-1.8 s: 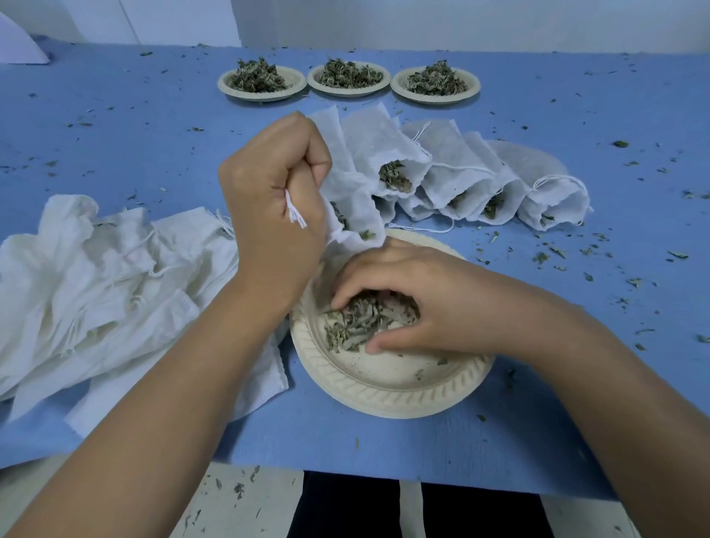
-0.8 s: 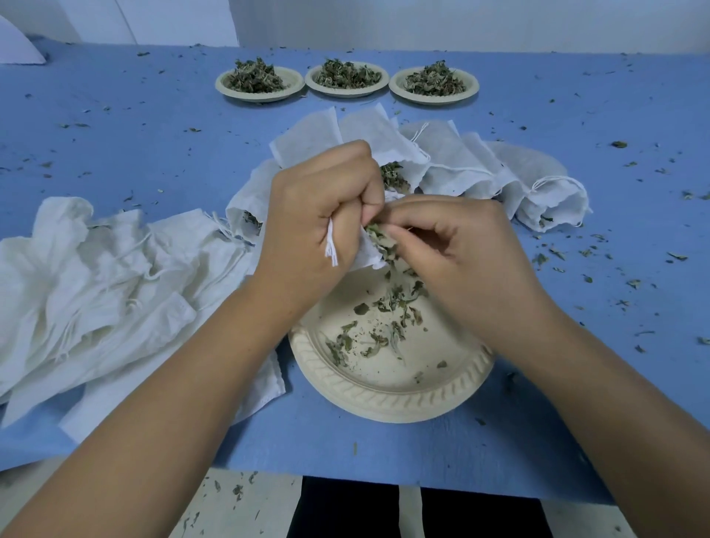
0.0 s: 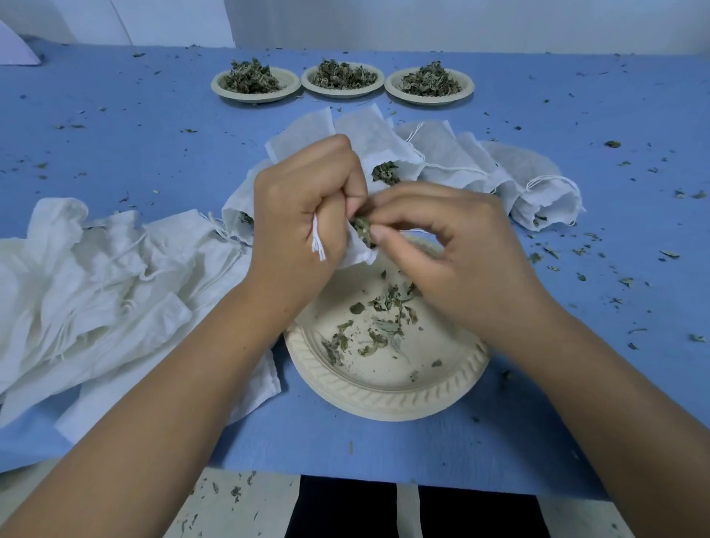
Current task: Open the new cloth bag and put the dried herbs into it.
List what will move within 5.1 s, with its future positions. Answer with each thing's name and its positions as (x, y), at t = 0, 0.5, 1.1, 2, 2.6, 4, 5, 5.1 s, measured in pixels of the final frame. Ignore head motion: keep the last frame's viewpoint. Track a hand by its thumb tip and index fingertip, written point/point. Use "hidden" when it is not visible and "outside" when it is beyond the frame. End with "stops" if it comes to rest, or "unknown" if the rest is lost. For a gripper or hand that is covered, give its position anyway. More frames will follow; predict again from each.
white cloth drawstring bag: (355, 249) (361, 254) (348, 254) (340, 229) (342, 233) (342, 230) (358, 257) (355, 256)
bunch of dried herbs: (363, 230) (372, 235) (360, 226) (342, 213) (345, 217) (340, 217) (371, 234) (370, 228)
left hand: (330, 195)/(359, 214) (338, 194)/(367, 220) (327, 193)/(349, 220) (306, 187)/(337, 202) (308, 188)/(339, 205) (309, 186)/(337, 202) (340, 195)/(361, 227) (335, 194)/(356, 225)
right hand: (379, 223)/(366, 228) (372, 220)/(376, 208) (330, 268)/(320, 259) (352, 255)/(345, 306) (344, 309)/(375, 370) (339, 371)/(331, 366) (366, 241)/(357, 222) (366, 235)/(369, 210)

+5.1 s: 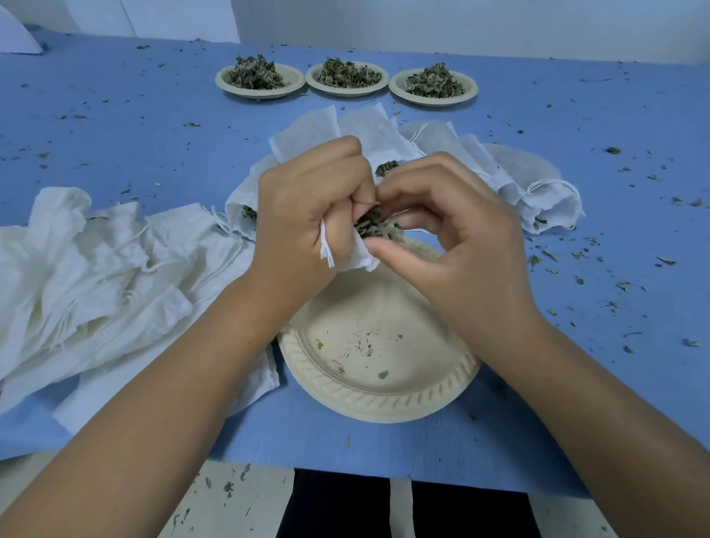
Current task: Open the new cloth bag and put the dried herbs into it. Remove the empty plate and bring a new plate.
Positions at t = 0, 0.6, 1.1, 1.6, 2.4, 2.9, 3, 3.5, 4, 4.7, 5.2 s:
white cloth drawstring bag: (357, 254) (359, 256) (352, 243) (422, 240) (520, 129) (518, 126) (523, 120) stops
paper plate of dried herbs: (434, 87) (434, 87) (434, 87) (434, 87) (434, 87) (434, 87) (434, 87) (421, 82) (440, 98) (403, 76) (407, 251)
bunch of dried herbs: (375, 225) (370, 231) (364, 225) hidden hidden (550, 132) stops
bunch of dried herbs: (434, 81) (434, 81) (434, 81) (434, 81) (434, 81) (434, 81) (434, 81) (420, 80) (441, 88) (387, 65) (394, 232)
left hand: (341, 191)/(361, 222) (341, 199)/(365, 224) (327, 188)/(353, 214) (431, 185)/(443, 207) (493, 105)/(504, 116) (445, 86)/(450, 100) (422, 79)/(425, 92) (401, 82)/(406, 78) (395, 60)/(399, 62) (342, 56)/(343, 64) (288, 246)/(305, 242)
right hand: (370, 233)/(374, 208) (366, 247)/(392, 242) (387, 213)/(364, 205) (416, 234)/(410, 237) (532, 184)/(518, 178) (597, 156)/(552, 152) (620, 123)/(572, 130) (443, 87)/(443, 92) (418, 110)/(416, 109) (418, 91)/(408, 91) (412, 339)/(386, 332)

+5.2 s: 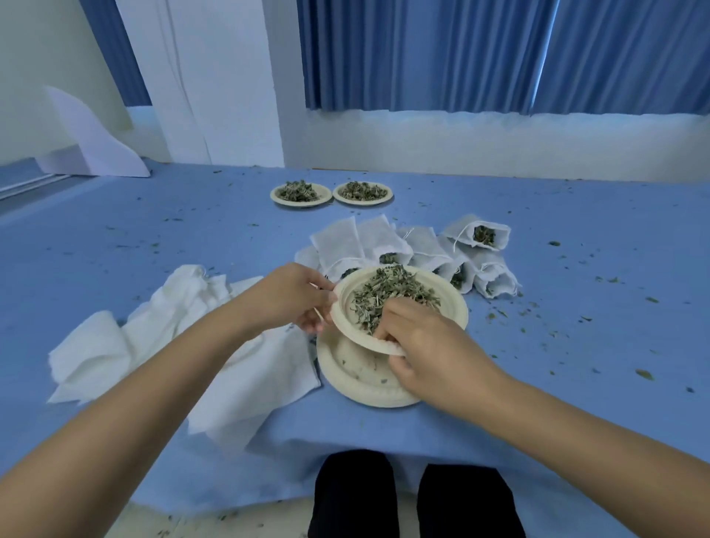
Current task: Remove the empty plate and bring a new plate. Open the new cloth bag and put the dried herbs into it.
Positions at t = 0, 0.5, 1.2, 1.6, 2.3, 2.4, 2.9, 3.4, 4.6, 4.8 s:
white cloth drawstring bag: (261, 366) (278, 366) (341, 291) (358, 271) (368, 286) (366, 287) (351, 272) (358, 295) (353, 303) (355, 305)
paper plate of dried herbs: (399, 307) (386, 338) (381, 349) stops
bunch of dried herbs: (390, 295) (377, 325) (377, 339) (377, 339) (377, 339) (377, 339) (372, 338) (381, 329) stops
left hand: (325, 299)/(335, 297) (291, 325)/(307, 329) (357, 232)/(373, 233) (366, 245)/(365, 245) (382, 270)/(398, 251) (378, 269)/(392, 254) (352, 249)/(364, 252) (380, 278)/(381, 278) stops
right hand: (397, 350)/(382, 345) (373, 387)/(367, 382) (359, 265)/(364, 260) (385, 263)/(385, 260) (382, 270)/(379, 267) (382, 269)/(378, 265) (377, 325)/(363, 305) (396, 292)/(390, 281) (392, 292)/(383, 279) (389, 278)/(386, 265)

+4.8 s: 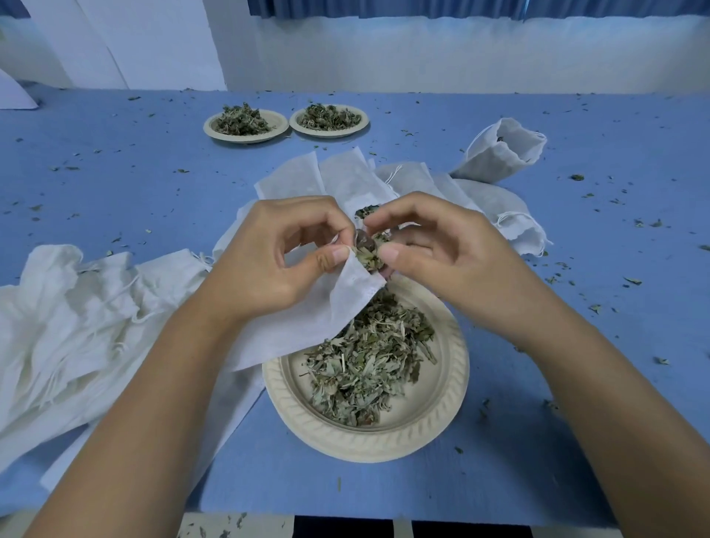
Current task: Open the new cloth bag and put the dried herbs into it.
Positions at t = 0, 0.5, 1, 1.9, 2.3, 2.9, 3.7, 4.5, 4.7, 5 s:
white cloth drawstring bag: (318, 308) (319, 298) (331, 299) (325, 287) (326, 290) (326, 285) (323, 302) (321, 308) (319, 312) (315, 319)
left hand: (355, 245)/(351, 253) (357, 236)/(358, 242) (361, 243)/(362, 248) (359, 234)/(362, 243) (362, 234)/(361, 245) (335, 202)/(324, 254) (322, 195)/(309, 261) (324, 194)/(320, 259) (328, 195)/(325, 257) (342, 204)/(330, 262)
right hand: (374, 254)/(368, 231) (364, 276)/(352, 258) (370, 257)/(387, 249) (356, 276)/(356, 293) (356, 273)/(358, 292) (374, 347)/(356, 326) (359, 281)/(350, 262) (361, 271)/(345, 272) (330, 313)/(330, 310) (322, 334)/(344, 334)

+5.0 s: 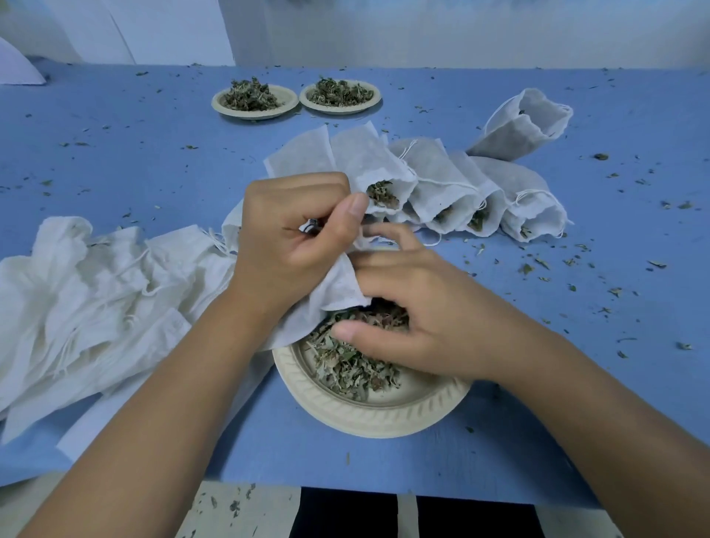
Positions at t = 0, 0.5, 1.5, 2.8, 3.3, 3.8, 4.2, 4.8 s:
white cloth drawstring bag: (326, 293) (316, 268) (324, 300) (317, 275) (306, 269) (315, 288) (310, 296) (316, 290)
bunch of dried herbs: (357, 355) (365, 336) (368, 334) (368, 334) (376, 332) (385, 224) (358, 257) (358, 252)
left hand: (356, 174)/(342, 234) (308, 144)/(304, 220) (357, 179)/(333, 239) (324, 143)/(308, 225) (298, 136)/(290, 218) (332, 166)/(313, 237) (332, 160)/(321, 234) (329, 158)/(321, 227)
right hand: (333, 309)/(355, 311) (382, 351)/(349, 318) (369, 284)/(373, 238) (382, 250)/(376, 255) (353, 338)/(342, 328) (401, 217)/(409, 192) (362, 254)/(377, 247) (366, 271)/(341, 251)

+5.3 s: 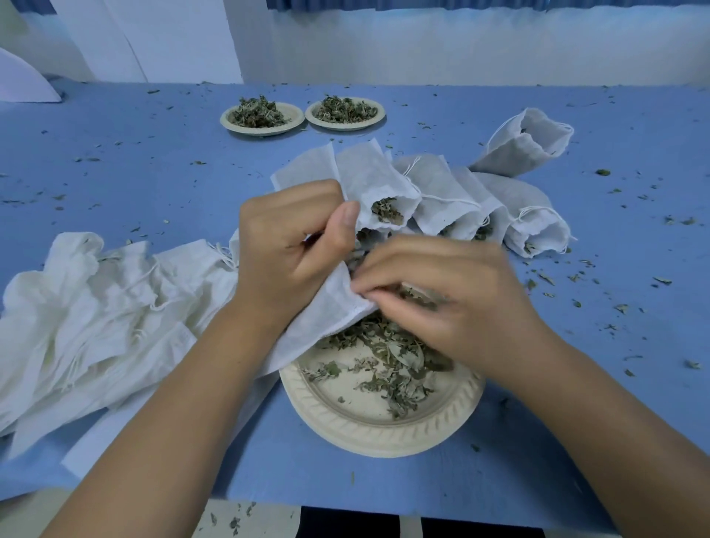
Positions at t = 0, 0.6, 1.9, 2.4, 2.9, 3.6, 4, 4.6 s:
white cloth drawstring bag: (323, 311) (323, 310) (303, 312) (318, 319) (275, 267) (319, 287) (320, 292) (325, 295)
bunch of dried herbs: (357, 264) (367, 279) hidden hidden hidden (395, 229) (366, 276) (378, 269)
left hand: (347, 177)/(333, 254) (341, 172)/(329, 253) (374, 169)/(335, 245) (409, 177)/(364, 256) (282, 140)/(264, 222) (356, 189)/(316, 253) (364, 191)/(328, 254) (372, 196)/(338, 260)
right hand: (368, 284)/(354, 284) (374, 295)/(368, 251) (342, 294)/(348, 295) (334, 325)/(340, 316) (371, 331)/(353, 283) (402, 242)/(398, 215) (356, 311)/(336, 267) (376, 277)/(348, 246)

